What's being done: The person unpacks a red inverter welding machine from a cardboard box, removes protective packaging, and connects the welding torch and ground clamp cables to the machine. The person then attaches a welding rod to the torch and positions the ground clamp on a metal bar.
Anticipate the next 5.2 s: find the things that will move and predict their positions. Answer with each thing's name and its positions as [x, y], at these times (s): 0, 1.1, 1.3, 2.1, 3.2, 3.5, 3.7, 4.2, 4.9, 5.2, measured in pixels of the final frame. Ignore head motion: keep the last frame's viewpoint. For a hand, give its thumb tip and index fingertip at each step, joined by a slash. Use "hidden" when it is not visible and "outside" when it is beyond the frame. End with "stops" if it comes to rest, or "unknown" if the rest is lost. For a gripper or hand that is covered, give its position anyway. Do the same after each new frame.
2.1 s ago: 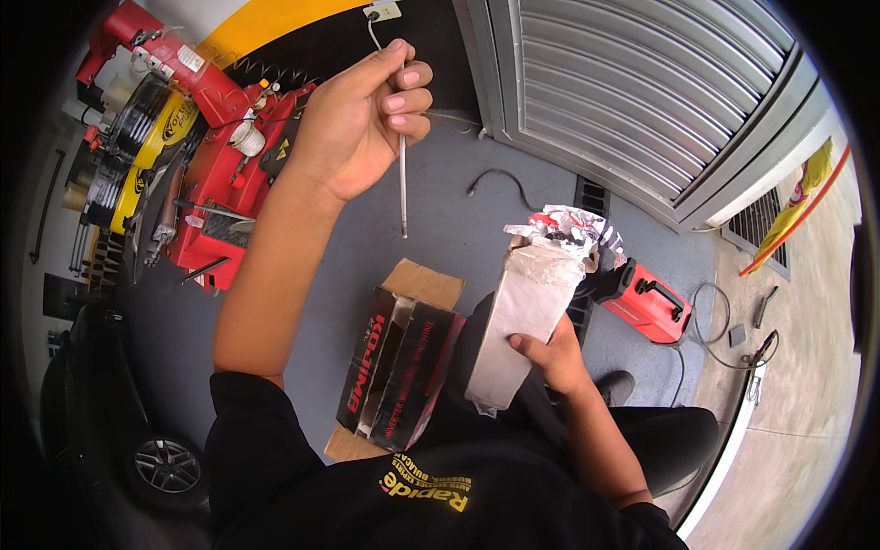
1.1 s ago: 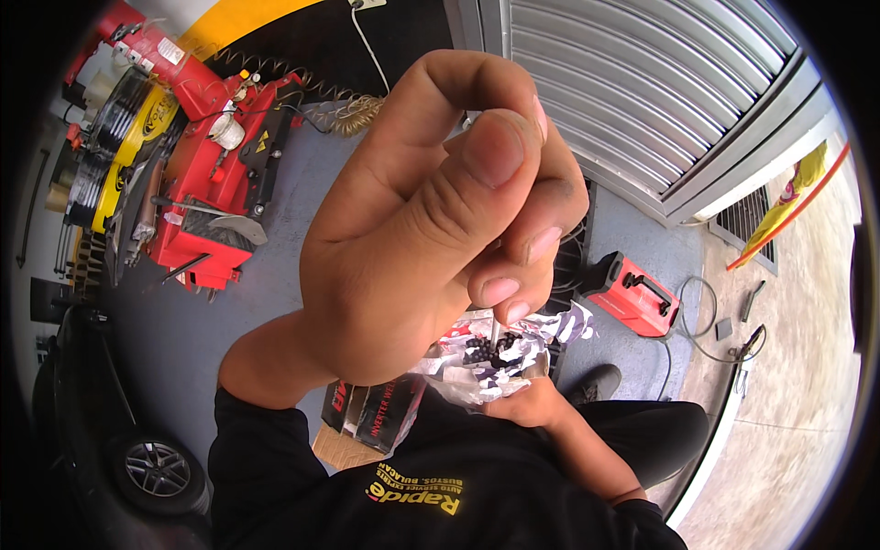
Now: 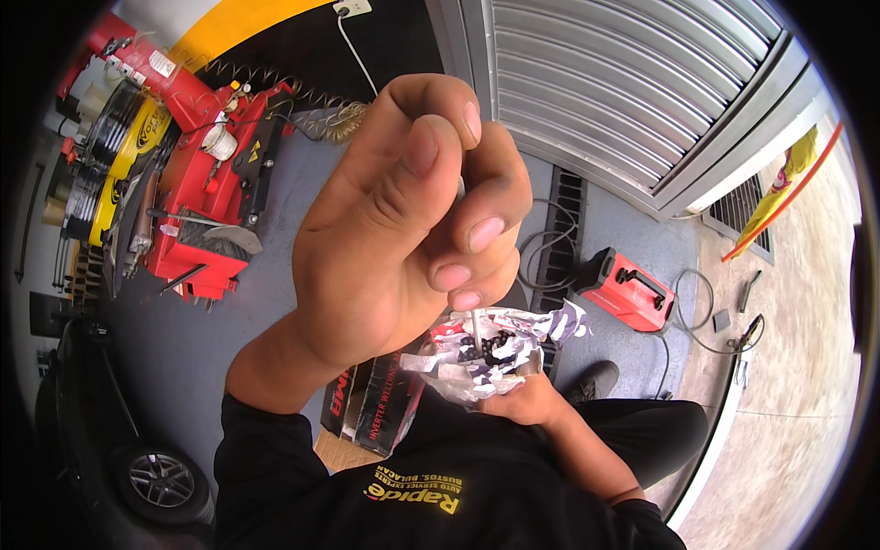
thin gray welding rod: hidden hidden hidden hidden hidden hidden [534, 255] [508, 173] [526, 277] [514, 310]
white torn welding rod pack: [478, 367] [490, 356] [492, 354] [483, 348] [477, 334] [471, 335] [470, 332] [469, 333] [461, 356] [461, 365]
left hand: [396, 104]/[476, 112] [484, 346]/[478, 326] [470, 331]/[478, 315] [502, 314]/[515, 303] [488, 288]/[495, 278] [489, 278]/[491, 269] [523, 217]/[522, 207] [480, 35]/[507, 69] [551, 240]/[537, 209] [524, 357]/[520, 329]
right hand: [471, 398]/[463, 352] [473, 389]/[464, 341] [474, 387]/[466, 337] [474, 382]/[469, 332] [468, 377]/[468, 313] [467, 382]/[464, 313] [469, 381]/[467, 312] [467, 383]/[464, 321] [464, 399]/[456, 345] [463, 400]/[455, 346]

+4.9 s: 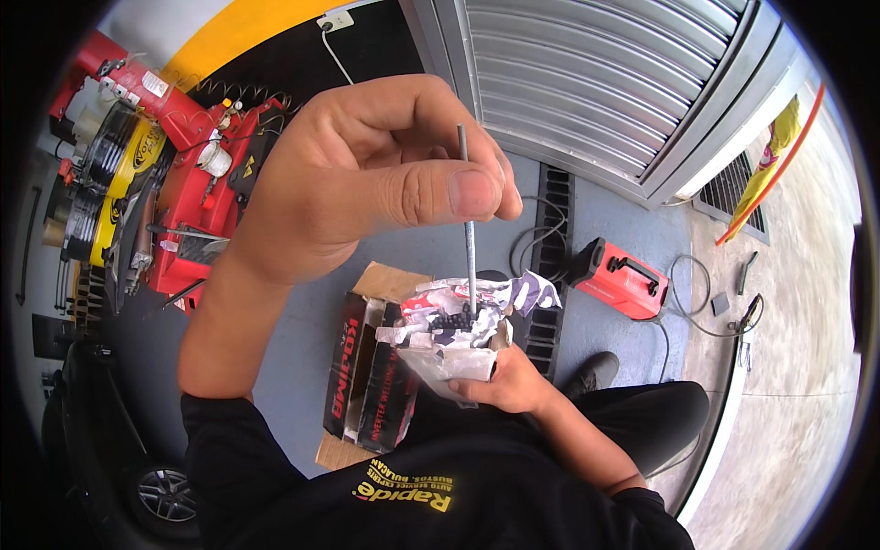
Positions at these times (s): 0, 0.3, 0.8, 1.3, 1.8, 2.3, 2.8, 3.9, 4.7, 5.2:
thin gray welding rod: [469, 236] [473, 279] [404, 216] [227, 161] [283, 388] [309, 440] [278, 399] [261, 415] [292, 395] [313, 381]
white torn welding rod pack: [451, 348] [451, 357] [450, 346] [473, 299] [425, 260] [517, 198] [503, 231] [448, 284] [332, 322] [256, 320]
black and red cardboard box: [373, 368] [373, 368] [373, 368] [373, 368] [373, 368] [388, 369] [346, 345] [286, 325] stops
left hand: [481, 197]/[479, 178] [487, 324]/[481, 297] [374, 137]/[411, 139] unknown
right hand: [456, 390]/[446, 337] [455, 391]/[444, 338] [455, 386]/[446, 337] [462, 332]/[464, 287] [419, 266]/[421, 233] [526, 181]/[531, 166] [517, 210]/[514, 196] [446, 274]/[452, 248] [331, 324]/[339, 301] [403, 328]/[390, 316]

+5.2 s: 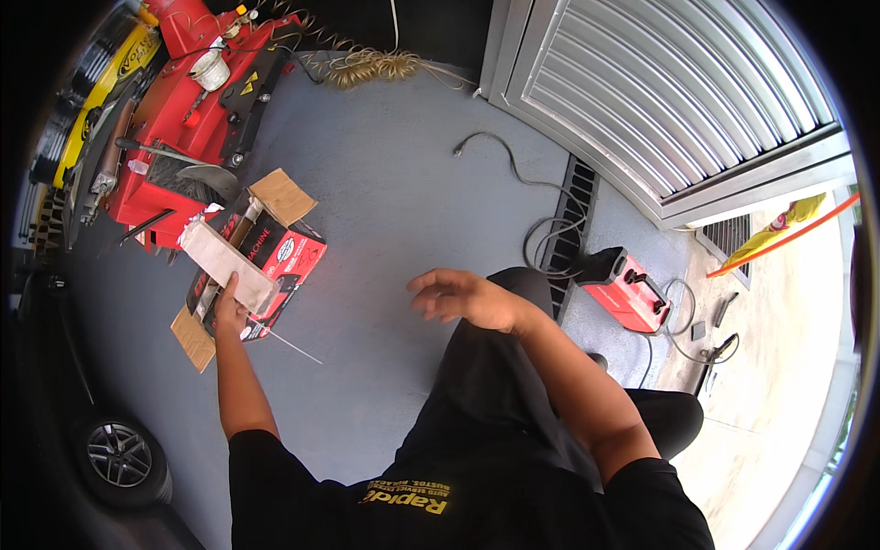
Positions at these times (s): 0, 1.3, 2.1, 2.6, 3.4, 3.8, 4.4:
thin gray welding rod: [285, 341] [680, 266] [604, 367] [585, 379] [636, 376] [627, 363] [612, 340]
black electrode holder with cable: hidden [640, 411] [608, 405] [605, 400] [633, 396] stops
left hand: [235, 273]/[241, 276] [702, 241]/[702, 249] [605, 372]/[600, 374] [613, 387]/[605, 387] [652, 398]/[650, 389] [636, 393]/[642, 382] [649, 374]/[651, 372]
right hand: [433, 309]/[412, 290] [628, 467]/[621, 465] [596, 415]/[594, 416] [606, 427]/[592, 416] [650, 413]/[642, 396] [644, 408]/[636, 384] [632, 398]/[639, 382]

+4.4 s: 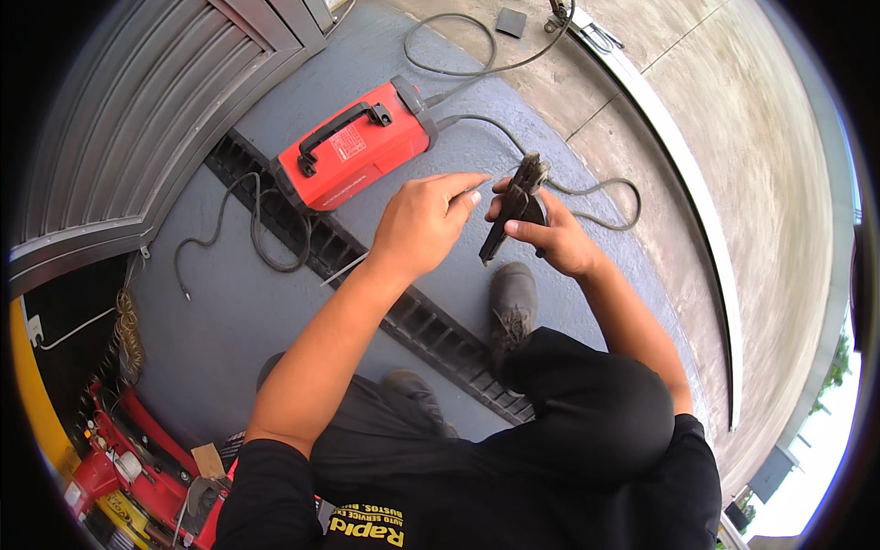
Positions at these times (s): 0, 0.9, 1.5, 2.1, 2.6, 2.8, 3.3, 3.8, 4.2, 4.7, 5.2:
thin gray welding rod: [369, 256] [404, 230] [405, 223] [393, 237] [378, 236] [379, 234] [364, 227] [350, 213] [356, 220] [400, 212] [405, 226]
black electrode holder with cable: [516, 206] [544, 208] [547, 211] [553, 210] [551, 211] [550, 210] [538, 213] [523, 247] [527, 252] [513, 226] [525, 250]
left hand: [473, 192]/[481, 174] [480, 217]/[494, 196] [479, 218]/[493, 196] [483, 215]/[499, 192] [480, 217]/[490, 196] [482, 217]/[491, 197] [473, 207]/[480, 191] [451, 209]/[449, 198] [460, 213]/[453, 204] [465, 221]/[462, 208] [480, 246]/[491, 231]
right hand: [509, 229]/[499, 189] [529, 207]/[532, 175] [529, 225]/[532, 181] [526, 235]/[528, 194] [526, 236]/[527, 201] [526, 237]/[526, 198] [520, 245]/[522, 202] [539, 238]/[506, 242] [541, 234]/[503, 242] [513, 279]/[520, 209] [531, 290]/[534, 222]

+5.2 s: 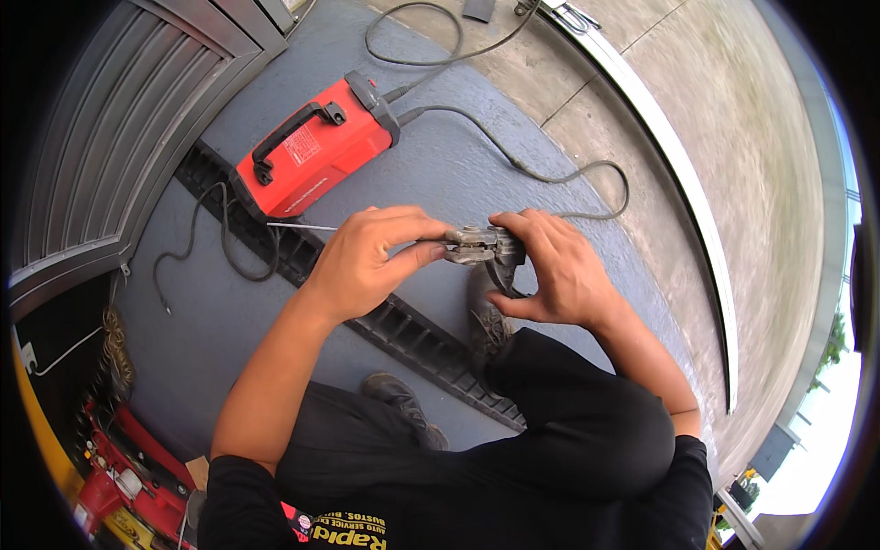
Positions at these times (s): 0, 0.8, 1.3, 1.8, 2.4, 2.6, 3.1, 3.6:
thin gray welding rod: [355, 232] [380, 231] [462, 123] [325, 194] [500, 65] [586, 99] [572, 101] [590, 123]
black electrode holder with cable: [492, 249] [506, 234] [602, 238] [549, 253] [581, 209] [596, 202] [566, 190] [560, 191]
left hand: [437, 249]/[449, 232] [429, 230]/[441, 204] [447, 266]/[457, 242] [488, 221]/[496, 191] [458, 254]/[466, 236] [441, 265]/[447, 246] [377, 287]/[378, 256] [379, 377]/[376, 336]
right hand: [500, 292]/[498, 218] [507, 286]/[511, 217] [633, 238]/[583, 220] [597, 244]/[519, 244] [608, 191]/[564, 184] [615, 178]/[591, 181] [586, 168]/[578, 178] [577, 169]/[579, 181]

